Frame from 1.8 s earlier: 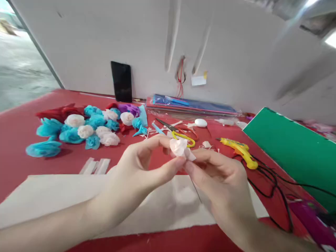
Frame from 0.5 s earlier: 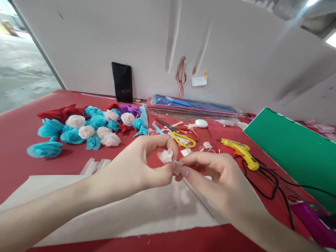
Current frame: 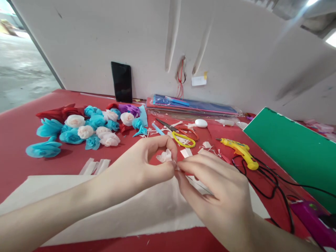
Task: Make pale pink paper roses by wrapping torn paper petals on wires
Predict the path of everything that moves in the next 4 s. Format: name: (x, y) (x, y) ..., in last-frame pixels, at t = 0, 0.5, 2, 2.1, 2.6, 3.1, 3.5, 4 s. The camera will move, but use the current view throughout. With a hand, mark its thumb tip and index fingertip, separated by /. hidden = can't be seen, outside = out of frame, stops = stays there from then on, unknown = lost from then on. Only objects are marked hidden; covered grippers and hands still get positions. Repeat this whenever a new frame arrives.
pale pink paper rose on wire: (166, 157) (168, 159) (169, 154) (169, 155) (166, 160) (166, 160) (162, 161) (178, 155)
left hand: (173, 166)/(173, 166) (171, 165)/(175, 166) (177, 159)/(177, 160) (176, 160)/(176, 161) (171, 163)/(176, 165) (167, 165)/(170, 167) (172, 161)/(164, 169) (172, 136)/(171, 151)
right hand: (181, 167)/(178, 178) (182, 166)/(175, 175) (184, 161)/(180, 169) (183, 161)/(179, 170) (181, 169)/(176, 167) (178, 166)/(173, 173) (179, 169)/(173, 176) (181, 160)/(184, 181)

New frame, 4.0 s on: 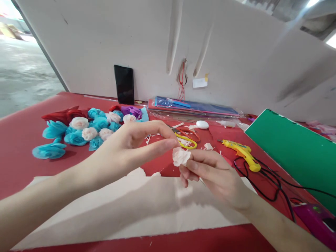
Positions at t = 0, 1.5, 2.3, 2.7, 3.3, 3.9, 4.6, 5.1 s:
pale pink paper rose on wire: (181, 157) (189, 202) (204, 167) (205, 168) (226, 206) (208, 224) (194, 235) (193, 193)
left hand: (175, 138)/(174, 153) (190, 181)/(176, 191) (197, 155)/(190, 179) (195, 169)/(187, 182) (201, 188)/(207, 198) (188, 204)/(186, 217) (190, 208)/(183, 219) (181, 150)/(179, 167)
right hand: (184, 161)/(186, 182) (185, 183)/(191, 200) (198, 168)/(192, 182) (199, 172)/(192, 181) (211, 192)/(220, 206) (196, 218)/(211, 223) (189, 215)/(197, 223) (200, 171)/(194, 185)

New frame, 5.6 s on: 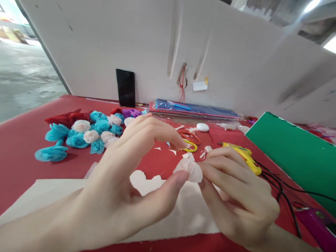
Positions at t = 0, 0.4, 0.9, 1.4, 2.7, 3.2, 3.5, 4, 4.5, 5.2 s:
pale pink paper rose on wire: (189, 170) (189, 159) (187, 163) (187, 165) (192, 162) (191, 171) (192, 173) (195, 169) (189, 173) (185, 180)
left hand: (177, 157)/(185, 155) (188, 166)/(191, 151) (183, 164)/(190, 154) (180, 164)/(193, 156) (177, 164)/(192, 177) unknown
right hand: (200, 171)/(190, 182) (189, 172)/(189, 202) (187, 174)/(182, 204) (188, 177)/(184, 201) (184, 177)/(187, 210) (183, 191)/(178, 210) (182, 186)/(175, 194) (191, 175)/(195, 222) (182, 181)/(188, 234) (188, 192)/(183, 225)

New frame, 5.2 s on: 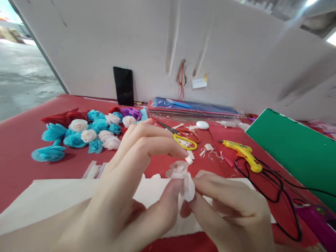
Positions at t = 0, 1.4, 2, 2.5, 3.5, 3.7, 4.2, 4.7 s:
pale pink paper rose on wire: (183, 178) (179, 184) (192, 173) (184, 162) (184, 166) (184, 166) (186, 165) (180, 171)
left hand: (170, 170)/(186, 162) (160, 177)/(190, 166) unknown
right hand: (187, 191)/(181, 225) (180, 190)/(177, 218) (182, 181)/(187, 222) (185, 170)/(194, 203) (177, 176)/(194, 201) (179, 177)/(192, 202) (179, 173)/(194, 204) (172, 182)/(176, 221)

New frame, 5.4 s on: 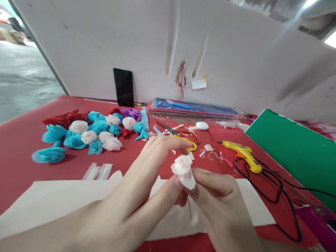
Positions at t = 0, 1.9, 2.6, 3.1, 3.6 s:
pale pink paper rose on wire: (183, 170) (177, 184) (195, 187) (190, 199) (187, 201)
left hand: (179, 173)/(194, 156) (188, 195)/(198, 168) (177, 165)/(177, 179) (188, 176)/(176, 193) unknown
right hand: (179, 177)/(174, 206) (187, 190)/(177, 190) (197, 178)/(186, 188) (191, 185)/(185, 193) (188, 189)/(181, 195)

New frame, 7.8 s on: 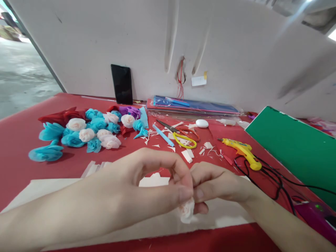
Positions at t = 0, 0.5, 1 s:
pale pink paper rose on wire: (187, 209) (183, 216) (183, 214)
right hand: (193, 198)/(192, 209) (190, 207)/(195, 215) (190, 202)/(196, 219)

